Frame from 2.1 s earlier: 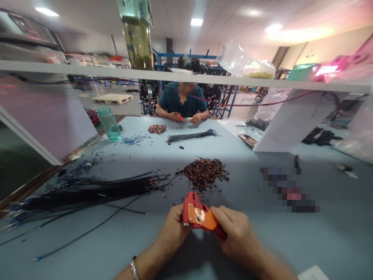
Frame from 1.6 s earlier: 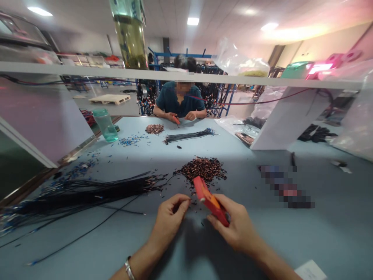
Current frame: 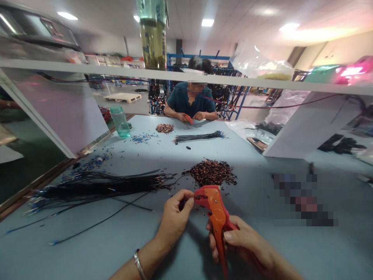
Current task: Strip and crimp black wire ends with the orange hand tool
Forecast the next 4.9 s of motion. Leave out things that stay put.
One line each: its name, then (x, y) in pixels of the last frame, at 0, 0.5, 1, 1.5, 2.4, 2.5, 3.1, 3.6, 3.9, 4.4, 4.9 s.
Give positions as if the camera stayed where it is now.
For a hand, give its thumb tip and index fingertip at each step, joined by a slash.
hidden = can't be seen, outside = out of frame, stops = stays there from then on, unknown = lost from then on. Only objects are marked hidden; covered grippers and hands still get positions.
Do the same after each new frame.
orange and red wire stripper: (218, 215) (219, 215) (221, 216) (221, 215) (233, 203) (231, 204) (224, 213) (210, 208) (210, 210) (218, 209) (214, 211)
short black wire piece: (194, 197) (195, 199) (195, 199) (195, 199) (191, 192) (190, 191) (192, 196) (184, 184) (194, 197) (212, 218) (211, 218)
right hand: (225, 236)/(210, 229) (225, 235)/(212, 231) (227, 237)/(218, 233) (221, 241)/(224, 250) (224, 226)/(217, 217) (225, 228)/(217, 219) (225, 239)/(215, 231) (214, 222)/(214, 205) (210, 223)/(214, 209) (216, 218)/(213, 206) (219, 219)/(213, 222)

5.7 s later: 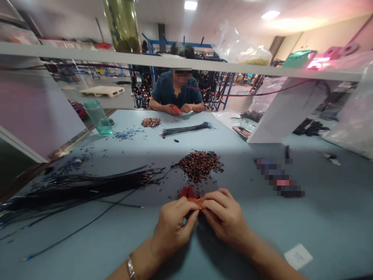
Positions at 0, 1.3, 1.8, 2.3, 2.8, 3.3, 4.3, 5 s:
orange and red wire stripper: (196, 202) (196, 202) (201, 206) (200, 200) (204, 195) (199, 201) (200, 201) (195, 202)
short black wire piece: (200, 208) (202, 201) (186, 196) (180, 185) (176, 185) (176, 188) (188, 198) hidden
left hand: (196, 211)/(199, 214) (194, 205)/(201, 205) (185, 196)/(190, 195) (178, 189)/(180, 188) (175, 187)/(177, 191) (176, 189)/(177, 197) (190, 199)/(192, 205) (190, 202)/(187, 214)
right hand: (206, 208)/(201, 210) (213, 199)/(212, 205) (212, 222)/(206, 197) (217, 213)/(212, 197) (220, 225)/(202, 208) (214, 228)/(203, 221) (207, 229)/(197, 206) (214, 225)/(200, 194)

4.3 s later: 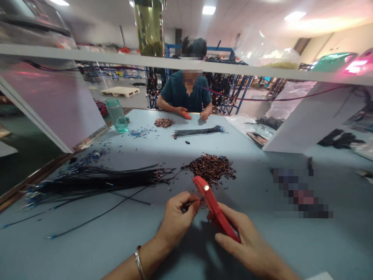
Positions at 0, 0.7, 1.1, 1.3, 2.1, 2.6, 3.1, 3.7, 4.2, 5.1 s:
orange and red wire stripper: (213, 205) (206, 206) (208, 205) (209, 206) (213, 203) (218, 203) (215, 206) (217, 208) (218, 208) (238, 193)
short black wire piece: (198, 201) hidden hidden hidden (200, 201) (192, 187) (195, 189) (193, 192) (191, 193) (190, 187)
left hand: (201, 202)/(202, 208) (201, 204)/(197, 216) (201, 203)/(197, 217) (200, 204)/(197, 216) (203, 204)/(205, 210) (192, 189)/(191, 191) (193, 190)/(192, 192) (194, 193)/(193, 195) (195, 192)/(194, 196) (190, 189)/(189, 192)
right hand: (218, 235)/(207, 209) (225, 233)/(212, 198) (224, 232)/(210, 201) (223, 229)/(211, 207) (222, 224)/(213, 211) (231, 232)/(213, 222) (229, 234)/(212, 225) (230, 234)/(213, 224) (227, 232)/(217, 227) (239, 212)/(226, 207)

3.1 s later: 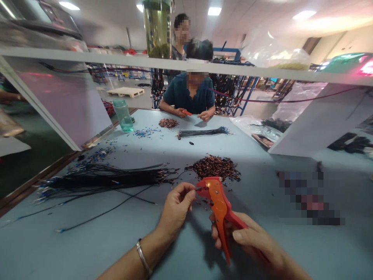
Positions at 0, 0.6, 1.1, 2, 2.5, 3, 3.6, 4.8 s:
orange and red wire stripper: (220, 208) (221, 209) (222, 210) (243, 195) (218, 206) (206, 214) (208, 213) (230, 199)
left hand: (197, 190)/(196, 193) (198, 193)/(197, 195) (199, 193)/(198, 196) (194, 189)/(192, 192) (203, 196)/(201, 201) (210, 204)/(205, 203) (216, 211)/(212, 214) (202, 193)/(202, 198)
right hand: (234, 236)/(215, 227) (234, 236)/(217, 225) (231, 234)/(221, 229) (244, 215)/(230, 209) (224, 223)/(219, 201) (225, 223)/(217, 202) (227, 227)/(216, 203) (228, 222)/(224, 221)

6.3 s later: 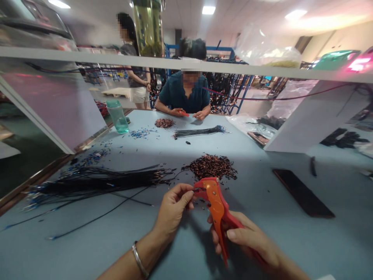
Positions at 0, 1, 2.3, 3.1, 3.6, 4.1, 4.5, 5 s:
orange and red wire stripper: (218, 208) (220, 211) (211, 209) (206, 213) (208, 213) (220, 201) (228, 193) (229, 192)
short black wire piece: (195, 191) (193, 194) hidden hidden hidden (201, 201) (197, 198) hidden
left hand: (196, 191)/(194, 191) (195, 191)/(193, 195) (199, 195)/(198, 197) (210, 205)/(206, 209) (209, 206)/(209, 218) (204, 198)/(202, 201) (200, 197)/(200, 197) (189, 193)/(192, 193)
right hand: (228, 234)/(213, 224) (227, 235)/(216, 228) (220, 225)/(213, 203) (225, 227)/(213, 202) (224, 224)/(214, 209) (220, 221)/(216, 208) (235, 204)/(220, 201) (234, 202)/(221, 199)

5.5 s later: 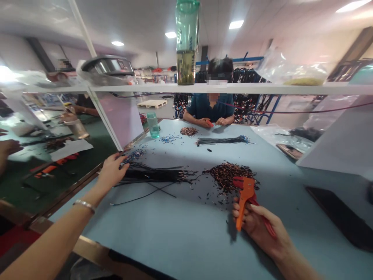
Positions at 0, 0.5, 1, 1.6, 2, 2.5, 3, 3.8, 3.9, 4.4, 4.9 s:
orange and red wire stripper: (247, 196) (247, 198) (250, 202) (252, 204) (252, 206) (251, 203) (247, 201) (246, 200) stops
long black wire with blue tip: (143, 196) (143, 196) (143, 196) (143, 196) (143, 196) (143, 196) (143, 196) (157, 207) (159, 208) (170, 216) (169, 218)
left hand: (128, 162)/(129, 158) (108, 213)/(112, 202) (102, 214)/(108, 207) (102, 214)/(109, 210) (114, 211)/(120, 212) (118, 210)/(123, 211) (155, 193)/(160, 193) (154, 185)/(159, 187) (150, 178)/(157, 180) (154, 215)/(162, 219) (209, 233)/(210, 234)
right hand: (250, 204)/(239, 200) (249, 206)/(239, 202) (249, 209)/(243, 203) (251, 211)/(247, 202) (253, 213)/(247, 202) (252, 212)/(246, 201) (248, 211)/(242, 203) (246, 209)/(241, 202) stops

